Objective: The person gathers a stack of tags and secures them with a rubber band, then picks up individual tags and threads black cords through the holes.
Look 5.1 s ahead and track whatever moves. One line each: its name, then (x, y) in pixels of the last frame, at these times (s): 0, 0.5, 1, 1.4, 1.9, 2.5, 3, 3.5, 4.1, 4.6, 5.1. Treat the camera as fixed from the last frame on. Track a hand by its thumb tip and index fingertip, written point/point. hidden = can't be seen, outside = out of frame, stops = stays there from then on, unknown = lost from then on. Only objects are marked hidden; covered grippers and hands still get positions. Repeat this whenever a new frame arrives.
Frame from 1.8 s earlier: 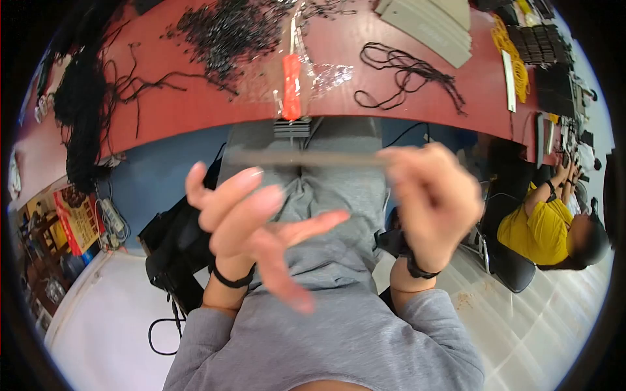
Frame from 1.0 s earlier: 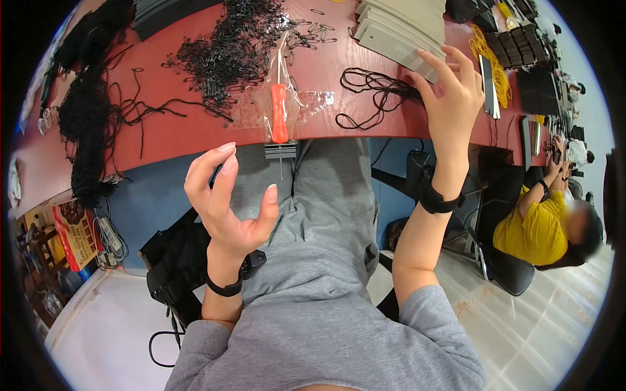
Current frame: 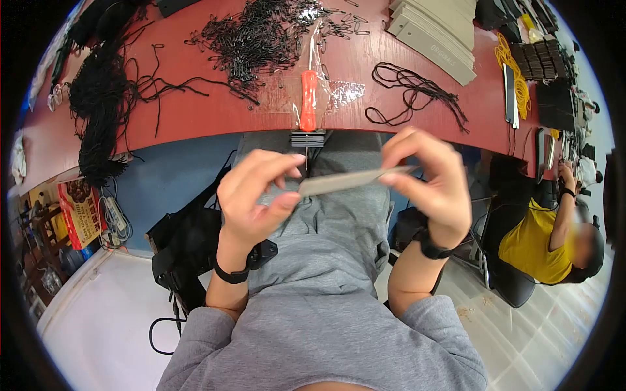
beige paper tag: (354, 180) (331, 170) (312, 172) (316, 177) (306, 171) (305, 151) (304, 152) (317, 165) (303, 198) (293, 223) (283, 217)
black cord: hidden hidden (380, 116) (428, 98) (403, 193) (313, 167) (323, 166) (325, 173) (312, 179) (302, 183) (304, 201)
left hand: (302, 183)/(290, 161) (298, 169)/(296, 160) (292, 176)/(297, 170) (293, 182)/(299, 176) (285, 179)/(290, 170) (288, 157)/(284, 149) (284, 153)/(280, 147) (301, 166)/(297, 157) (294, 212)/(307, 204) (303, 219)/(304, 212) (290, 191)/(295, 190)
right hand: (386, 172)/(393, 157) (348, 175)/(357, 166) (396, 128)/(410, 113) (445, 98)/(446, 93) (419, 179)/(425, 169) (318, 163)/(324, 160) (330, 164)/(332, 161) (327, 165)/(329, 162) (320, 173)/(322, 167) (314, 186)/(319, 181) (319, 200)/(308, 200)

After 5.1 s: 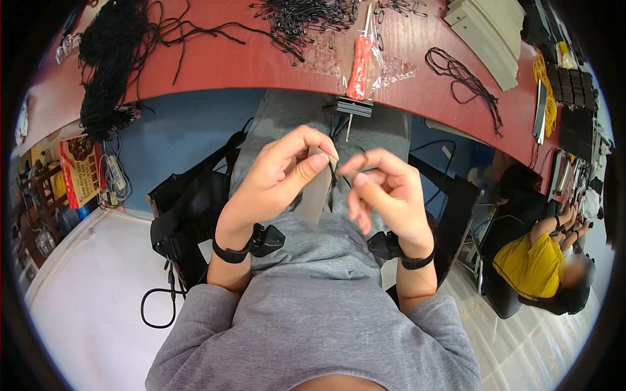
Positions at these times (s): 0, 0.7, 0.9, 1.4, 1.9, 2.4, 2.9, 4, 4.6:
beige paper tag: (315, 191) (315, 173) (305, 162) (328, 185) (331, 190) (343, 180) (339, 197) (416, 206) (461, 216)
black cord: (337, 176) (340, 175) (341, 167) (400, 165) (389, 179) (401, 160) (399, 182) (428, 202) hidden
left hand: (325, 163)/(329, 162) (338, 166)/(335, 146) (339, 179)/(330, 138) (346, 192)/(351, 170) (348, 204)/(345, 177) (356, 192)/(360, 175) (355, 205)/(363, 194) (382, 223)/(413, 215) (414, 224)/(452, 224)
right hand: (354, 178)/(341, 175) (331, 180)/(338, 174) (357, 178)/(362, 172) (465, 148)/(453, 162) (469, 156)/(459, 166) (455, 135)/(452, 150) (451, 148)/(451, 162) (421, 217)/(422, 204) (464, 207)/(457, 202)

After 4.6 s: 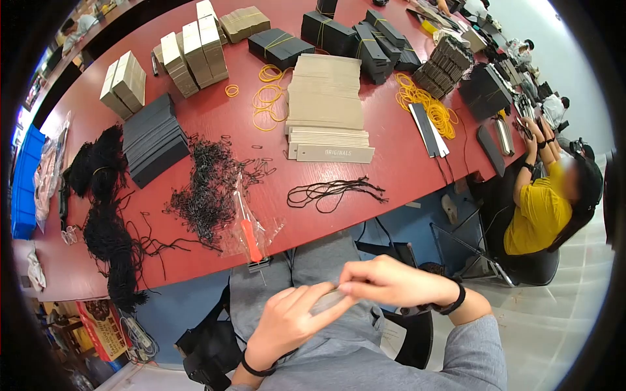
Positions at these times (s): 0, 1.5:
beige paper tag: (328, 301) (416, 139)
left hand: (329, 312)/(350, 301) (259, 316)/(247, 284)
right hand: (345, 289)/(347, 285) (347, 166)/(340, 148)

